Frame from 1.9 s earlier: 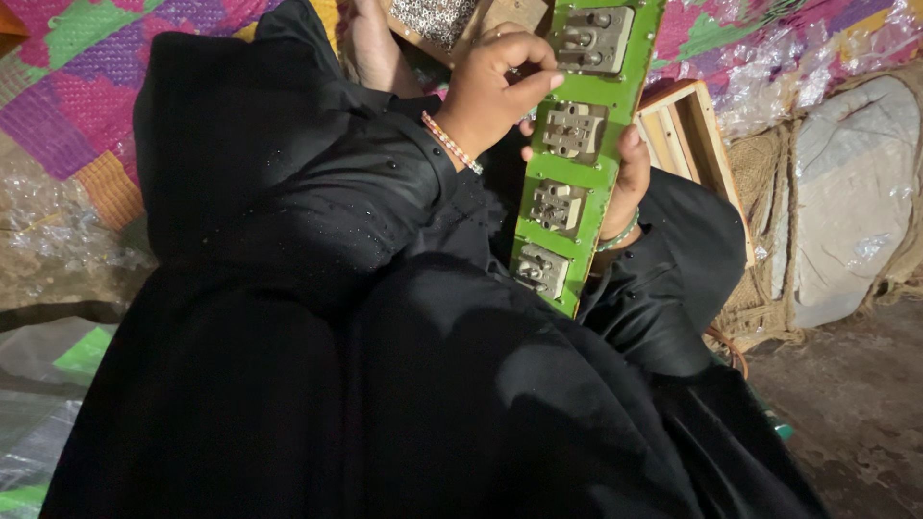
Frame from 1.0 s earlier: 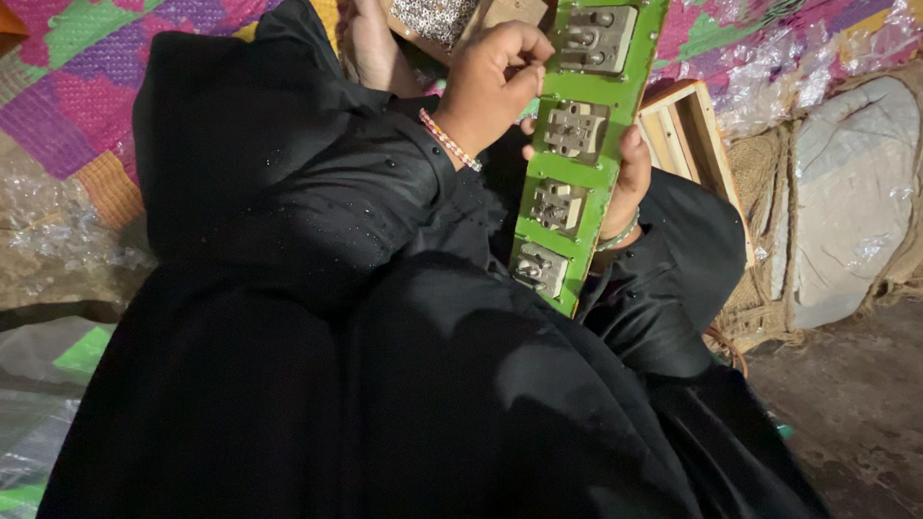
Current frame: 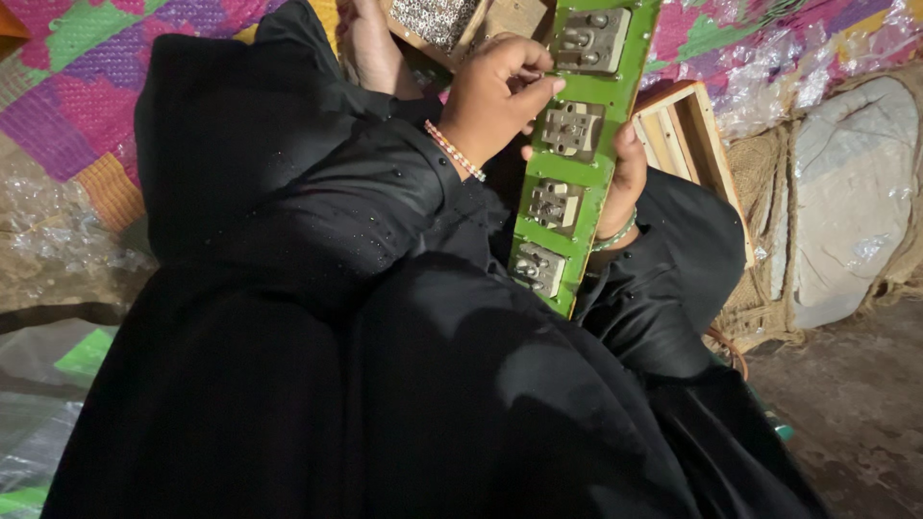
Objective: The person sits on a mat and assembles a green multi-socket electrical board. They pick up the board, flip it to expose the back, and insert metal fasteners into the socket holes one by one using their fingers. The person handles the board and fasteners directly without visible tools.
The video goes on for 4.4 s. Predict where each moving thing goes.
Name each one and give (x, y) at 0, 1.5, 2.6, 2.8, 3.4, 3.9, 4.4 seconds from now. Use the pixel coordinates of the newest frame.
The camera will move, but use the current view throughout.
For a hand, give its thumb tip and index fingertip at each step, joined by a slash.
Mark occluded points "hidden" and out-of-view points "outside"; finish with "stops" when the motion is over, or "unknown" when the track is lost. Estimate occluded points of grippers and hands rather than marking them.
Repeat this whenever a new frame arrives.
left hand: (556, 83)/(547, 74) (449, 1)/(444, 5) (549, 78)/(540, 79) (549, 78)/(541, 76) (548, 79)/(541, 75) (541, 97)/(554, 76) (556, 80)/(555, 73)
right hand: (635, 124)/(567, 94) (642, 118)/(575, 74) (622, 110)/(562, 93) (621, 112)/(562, 94) (621, 115)/(562, 100) (624, 113)/(568, 96) (633, 112)/(566, 93)

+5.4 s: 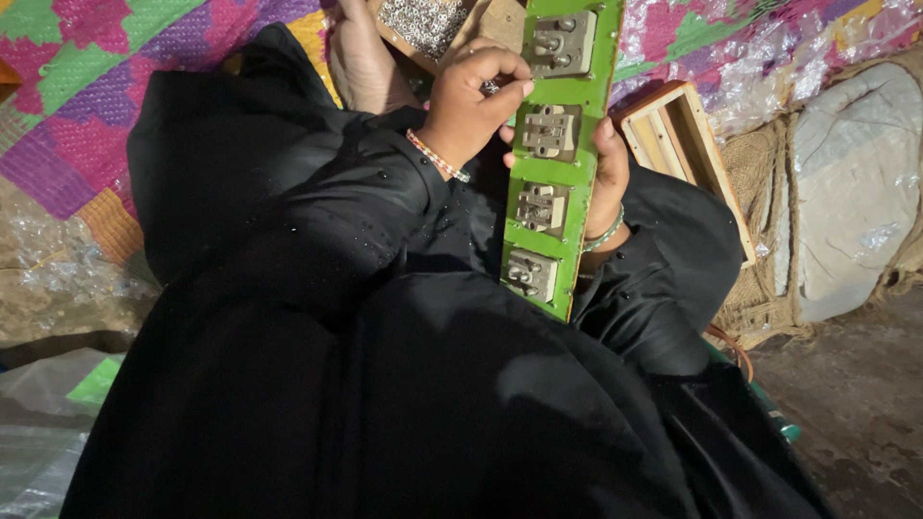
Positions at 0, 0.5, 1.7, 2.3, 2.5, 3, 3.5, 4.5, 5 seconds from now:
green multi-socket electrical board: (552, 147) (552, 148) (527, 150) (530, 139) (533, 139) (550, 152) (556, 148) (564, 146) (564, 146)
left hand: (526, 84)/(521, 82) (524, 85)/(518, 69) (510, 93)/(513, 80) (512, 93)/(516, 83) (513, 94)/(518, 77) (517, 96)/(516, 82) (527, 91)/(515, 80) stops
right hand: (613, 116)/(539, 101) (615, 118)/(542, 98) (509, 161)/(536, 95) (503, 170)/(539, 90) (508, 167)/(543, 88) (570, 156)/(545, 104) (601, 150)/(537, 118) (626, 145)/(547, 115) (630, 145)/(539, 121)

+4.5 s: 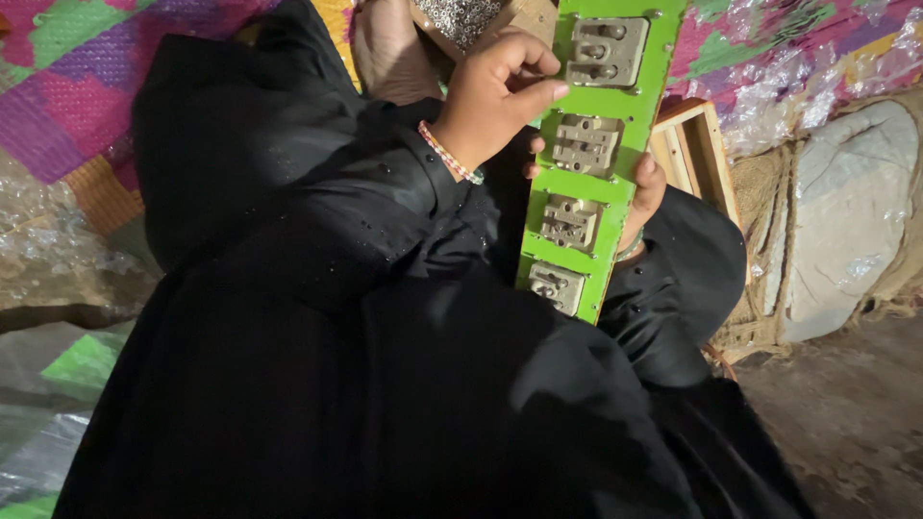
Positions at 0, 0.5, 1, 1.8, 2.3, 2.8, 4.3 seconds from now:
green multi-socket electrical board: (588, 151) (589, 152) (586, 153) (588, 159) (553, 138) (575, 133) (555, 125)
left hand: (562, 86)/(551, 73) (557, 86)/(552, 76) (558, 90)/(552, 77) (501, 69)/(501, 62) (483, 57)/(481, 60) (502, 60)/(517, 63) (521, 94)/(519, 74)
right hand: (654, 158)/(572, 118) (659, 159)/(565, 123) (653, 163)/(564, 122) (581, 135)/(602, 56) (526, 143)/(607, 45) (536, 144)/(635, 42) (519, 149)/(616, 59)

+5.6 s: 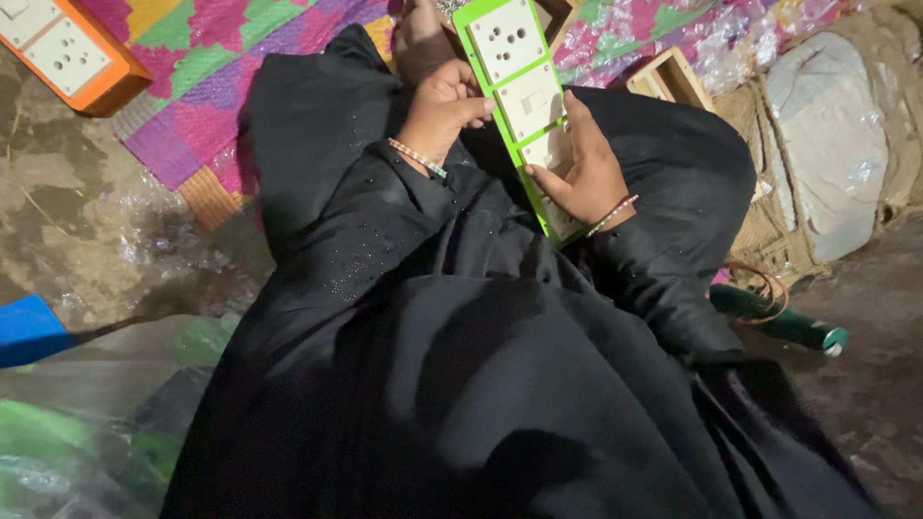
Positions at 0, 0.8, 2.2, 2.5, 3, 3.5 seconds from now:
green multi-socket electrical board: (537, 123) (535, 120) (617, 49) (613, 40) (601, 46) (589, 50)
left hand: (490, 100)/(486, 89) (495, 112)/(494, 92) (495, 61)/(493, 66) (491, 62)/(489, 61) (495, 56)/(497, 55) (522, 12)/outside
right hand: (532, 170)/(571, 97) (505, 169)/(521, 102) (571, 76)/outside (568, 81)/outside (556, 86)/(604, 5) (552, 93)/(588, 24)

